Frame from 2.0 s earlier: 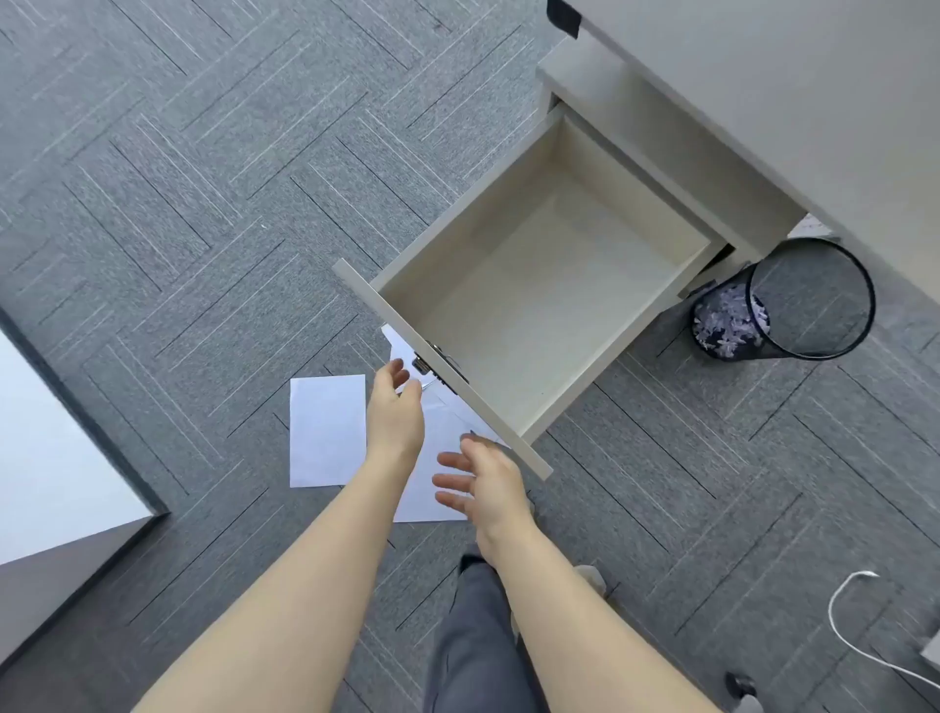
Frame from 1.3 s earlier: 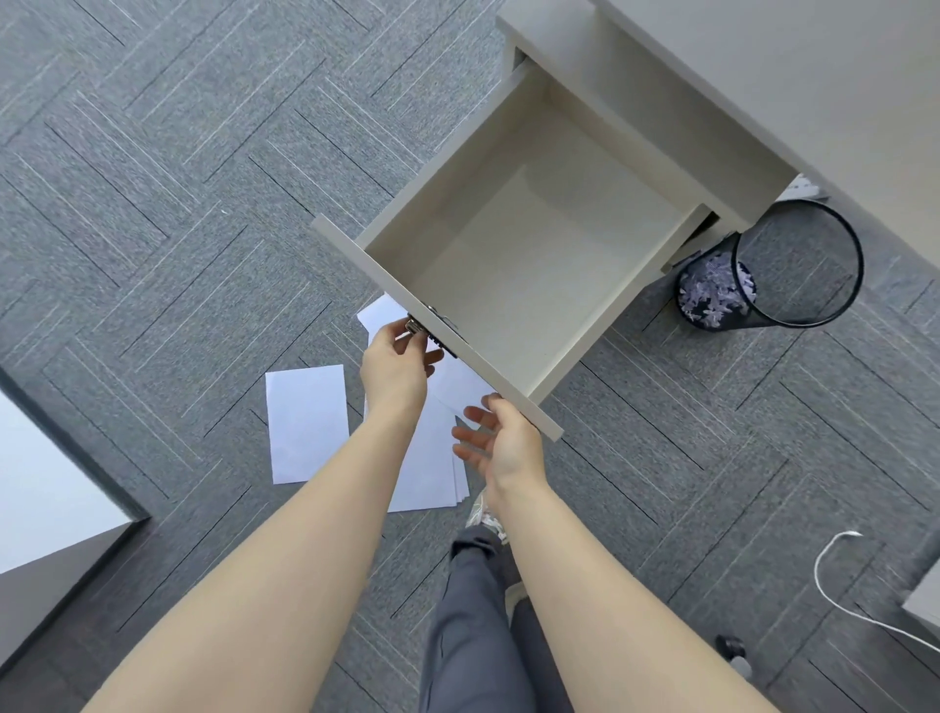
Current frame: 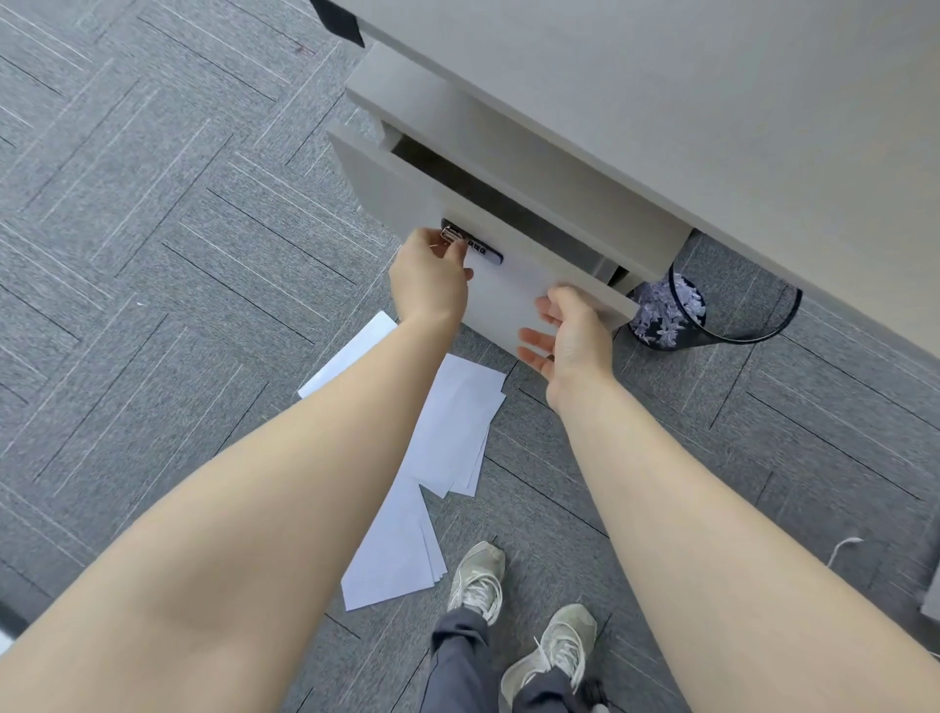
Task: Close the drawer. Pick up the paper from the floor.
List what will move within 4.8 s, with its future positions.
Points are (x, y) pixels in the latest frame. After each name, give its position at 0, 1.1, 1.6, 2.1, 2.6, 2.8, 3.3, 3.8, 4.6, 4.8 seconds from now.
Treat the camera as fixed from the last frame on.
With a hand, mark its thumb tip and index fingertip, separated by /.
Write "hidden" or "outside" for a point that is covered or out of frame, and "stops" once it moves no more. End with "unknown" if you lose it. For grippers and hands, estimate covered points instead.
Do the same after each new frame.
gray drawer with lock: (477, 243) (493, 227) (495, 231) (498, 232) (526, 236) (526, 236) (526, 236) (526, 236) hidden hidden
left hand: (457, 238)/(451, 239) (479, 208)/(473, 217) (475, 209)/(450, 216) (472, 201)/(461, 225) (457, 228)/(457, 242) (395, 283)/(411, 287) (321, 429)/(332, 422) (346, 484)/(339, 482) (360, 512)/(326, 525) (361, 514)/(329, 532)
right hand: (549, 293)/(537, 301) (571, 253)/(556, 268) (563, 277)/(550, 272) (571, 280)/(555, 264) (540, 284)/(528, 270) (486, 287)/(480, 274) (388, 372)/(376, 365) (395, 428)/(382, 417) (419, 432)/(397, 410) (420, 433)/(404, 409)

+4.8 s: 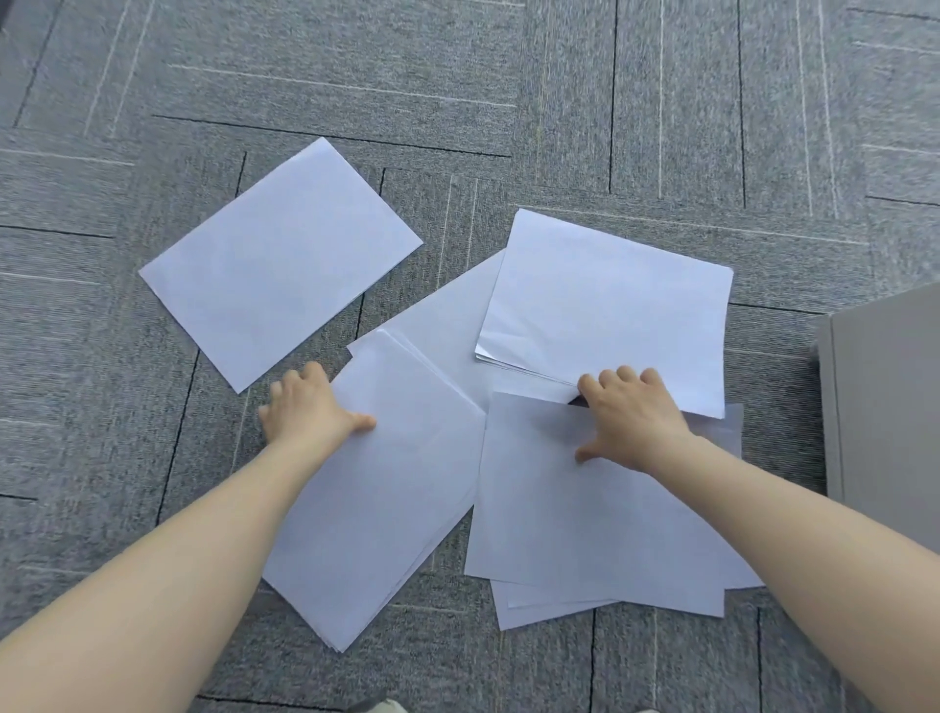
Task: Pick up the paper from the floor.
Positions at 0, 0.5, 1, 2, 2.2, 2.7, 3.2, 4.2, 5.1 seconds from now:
stack of white paper: (370, 492) (364, 494) (321, 391) (344, 438) (335, 448) (283, 458) (261, 476) (239, 486) (170, 512)
loose white paper sheets: (602, 507) (616, 525) (639, 478) (424, 398) (400, 406) hidden hidden hidden hidden
thin stack of white paper: (607, 309) (607, 309) (607, 309) (607, 309) (607, 309) (613, 314) (617, 314) (513, 341) (345, 442)
creased white paper sheet: (444, 326) (444, 326) (444, 326) (496, 273) (500, 269) (423, 351) (423, 351) (372, 351) hidden
left hand: (372, 420)/(316, 382) (344, 417)/(338, 413) (276, 348)/(272, 340) (325, 384)/(324, 370) (329, 397)/(321, 376) (245, 431)/(236, 408) (250, 436)/(238, 410) (262, 441)/(249, 419) (287, 429)/(275, 397)
right hand: (569, 452)/(591, 399) (599, 448)/(605, 461) (649, 370)/(651, 378) (474, 366)/(461, 353) (462, 346)/(459, 353) (527, 396)/(526, 322) (547, 345)/(531, 305) (435, 438)/(418, 384) (232, 377)/(246, 381)

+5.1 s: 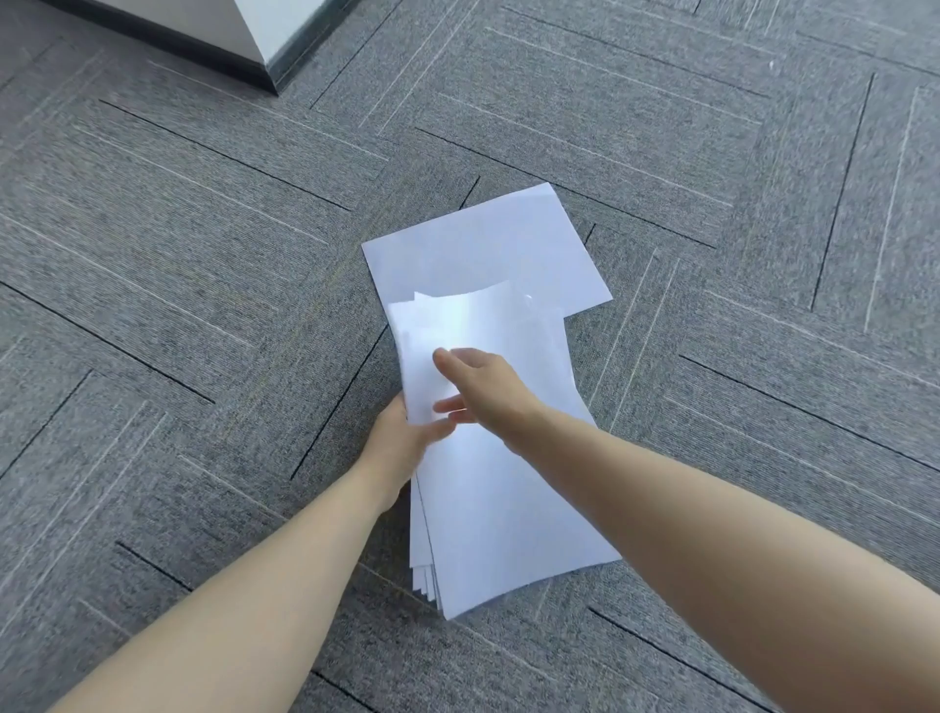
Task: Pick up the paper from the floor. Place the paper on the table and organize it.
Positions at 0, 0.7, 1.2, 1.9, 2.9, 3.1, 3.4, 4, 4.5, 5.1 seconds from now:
stack of white paper: (492, 463) (441, 472) (438, 474) (476, 476) (508, 397) (541, 360) (655, 299) hidden hidden hidden
white paper sheet: (485, 253) (482, 260) (484, 259) (521, 327) (505, 376) hidden hidden hidden hidden hidden
left hand: (457, 424)/(453, 391) (373, 453)/(376, 430) (372, 452)/(375, 429) (407, 429)/(407, 413) (464, 387)/(459, 363) (490, 358)/(493, 323) (575, 298)/(572, 239) unknown
right hand: (439, 359)/(437, 367) (552, 298)/(615, 276) (582, 289)/(577, 289) (553, 422)/(556, 413) (585, 371)/(603, 351) (626, 333)/(666, 314) (784, 308)/(758, 298) unknown

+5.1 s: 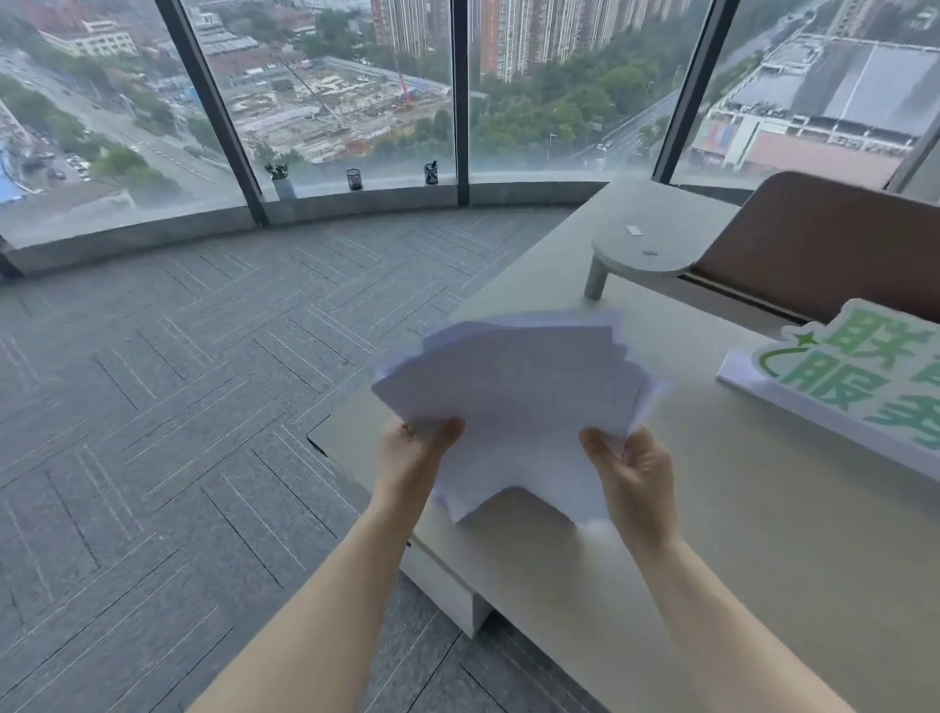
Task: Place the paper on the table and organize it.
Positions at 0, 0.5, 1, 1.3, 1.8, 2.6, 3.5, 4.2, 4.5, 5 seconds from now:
stack of white paper: (517, 412) (556, 375) (597, 385) (629, 357) (627, 426) (657, 437) (662, 431) (657, 441) (648, 446) (661, 435)
left hand: (463, 422)/(455, 412) (505, 396)/(498, 387) (530, 399)/(531, 397) (548, 352)/(542, 354) (592, 381)/(585, 373) (573, 408)/(574, 391) (589, 337)/(579, 338) (573, 381)/(570, 372) (572, 398)/(578, 376) (581, 397)/(579, 378)
right hand: (586, 434)/(584, 439) (613, 421)/(622, 422) (636, 436)/(642, 411) (724, 389)/(811, 345) (707, 445)/(710, 428) (739, 493)/(751, 480) (800, 481)/(826, 456) (792, 477)/(825, 435) (771, 477)/(768, 460) (795, 476)/(840, 423)

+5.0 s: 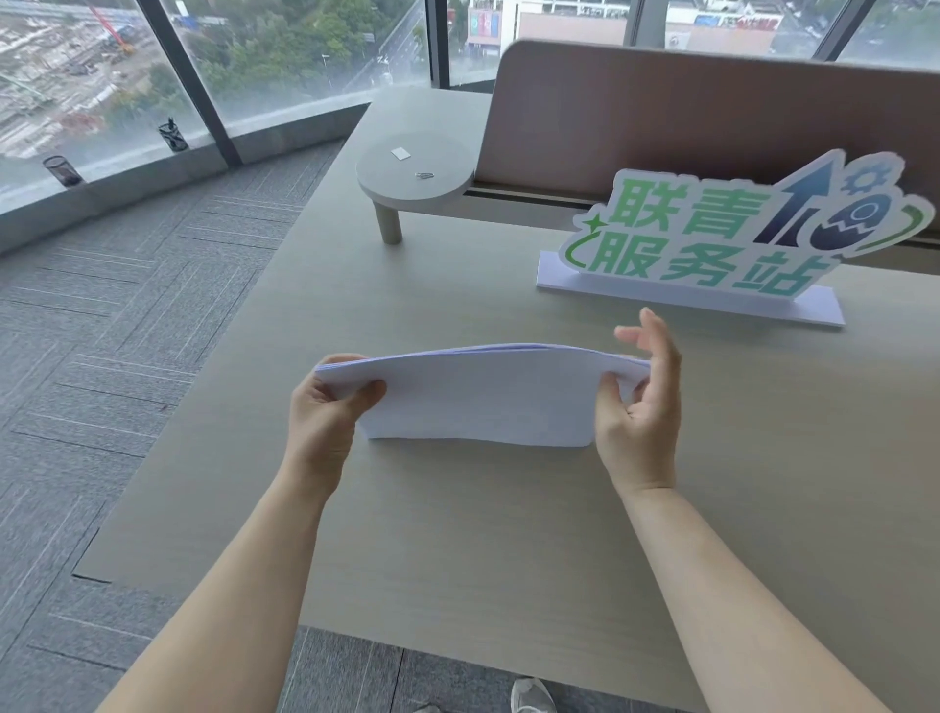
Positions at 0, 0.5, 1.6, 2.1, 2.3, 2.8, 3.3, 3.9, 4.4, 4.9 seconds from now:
stack of white paper: (482, 395) (480, 394) (444, 357) (446, 350) (446, 361) (423, 400) (379, 389) (337, 369) stops
left hand: (384, 387)/(374, 366) (355, 332)/(356, 340) (369, 393)/(363, 385) (384, 415)/(374, 401) (329, 404)/(311, 383) (345, 407)/(355, 382) (305, 401)/(318, 384) (276, 374)/(277, 379) (268, 363)/(269, 359) (268, 367)/(265, 368)
right hand: (615, 380)/(633, 316) (613, 383)/(631, 326) (582, 362)/(582, 357) (503, 385)/(492, 379) (507, 383)/(495, 371) (489, 387)/(474, 364) (456, 405)/(462, 416) (403, 384)/(411, 393) (395, 376)/(403, 385) (400, 379)/(411, 393)

